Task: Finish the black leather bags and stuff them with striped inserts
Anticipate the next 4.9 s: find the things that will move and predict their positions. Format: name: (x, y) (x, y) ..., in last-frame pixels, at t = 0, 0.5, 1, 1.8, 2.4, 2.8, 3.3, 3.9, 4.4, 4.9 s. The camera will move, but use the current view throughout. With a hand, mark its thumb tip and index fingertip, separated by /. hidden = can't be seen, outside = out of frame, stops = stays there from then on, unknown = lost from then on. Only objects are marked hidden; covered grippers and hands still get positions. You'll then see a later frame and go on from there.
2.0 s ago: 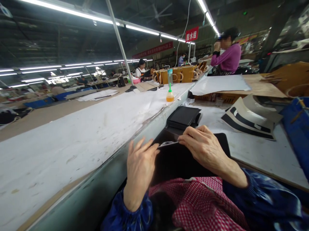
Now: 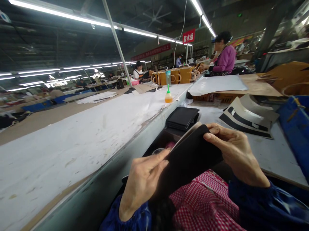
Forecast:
black leather bag panel with handle and gold clasp: (186, 160) (189, 163) (192, 165) (190, 168) (194, 165) (157, 178) (170, 163) (168, 164) (195, 170) outside
left hand: (165, 161)/(171, 149) (167, 156)/(172, 148) (177, 151)/(183, 143) (173, 151)/(177, 156) (186, 140)/(191, 141) (151, 124)/(159, 142) (161, 143)/(163, 136) (152, 146)/(151, 145) unknown
right hand: (201, 134)/(206, 140) (201, 136)/(207, 141) (201, 137)/(207, 145) (199, 139)/(205, 150) (192, 143)/(194, 152) (179, 145)/(172, 140) (183, 143)/(185, 146) (179, 151)/(183, 147) (235, 166)/(231, 166) outside

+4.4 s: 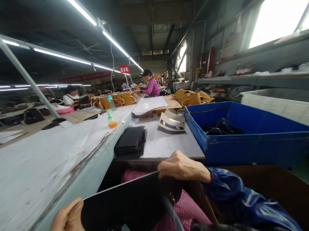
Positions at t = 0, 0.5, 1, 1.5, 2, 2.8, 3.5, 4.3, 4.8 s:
black leather bag panel with handle and gold clasp: (133, 202) (209, 114) hidden hidden hidden hidden hidden hidden hidden
beige insert with black stripes: (170, 124) (170, 124) (170, 125) (148, 162) (135, 194) (127, 197) (126, 200) (95, 190) hidden
black leather sheet: (131, 138) (131, 138) (131, 138) (131, 138) (128, 139) (144, 136) (172, 152) (128, 200) (122, 212)
right hand: (160, 175)/(161, 173) (210, 113)/(208, 112) (157, 128)/(160, 124) (142, 181)/(132, 173) (126, 150)/(125, 145) (164, 132)/(165, 133) (158, 144)/(158, 142) (108, 180)/(103, 178) (102, 195)/(81, 204)

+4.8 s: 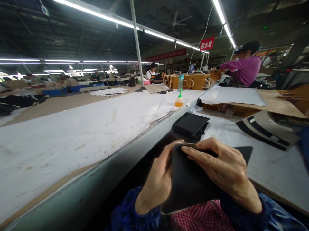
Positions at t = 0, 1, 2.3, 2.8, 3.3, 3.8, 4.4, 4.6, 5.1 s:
beige insert with black stripes: hidden hidden hidden hidden hidden (221, 154) (188, 139) (186, 134) (201, 138)
black leather sheet: (196, 176) (193, 184) (184, 174) (189, 174) (190, 170) (193, 168) (185, 155) (180, 154) (196, 164)
left hand: (182, 157)/(182, 142) (179, 159)/(186, 144) (164, 150)/(169, 152) (166, 154)/(171, 155) (162, 159)/(167, 158) (161, 156)/(167, 154) (157, 149)/(160, 147) (156, 149)/(159, 147) (166, 157)/(172, 151)
right hand: (192, 154)/(182, 149) (196, 154)/(186, 149) (188, 150)/(189, 150) (188, 148)/(194, 149) (189, 148)/(183, 144) (182, 149)/(179, 150) (206, 149)/(204, 145) (209, 142)/(209, 145) (221, 142)/(225, 146)

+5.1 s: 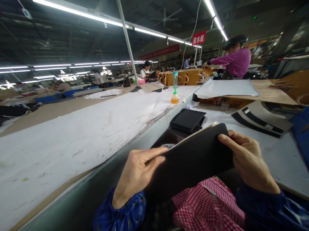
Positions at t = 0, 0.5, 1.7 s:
black leather sheet: (191, 160) (196, 157) (204, 166)
left hand: (162, 156)/(168, 149) (168, 151)/(171, 148) (187, 150)/(194, 143)
right hand: (216, 135)/(220, 139) (215, 142)/(218, 140) (214, 144)/(216, 150)

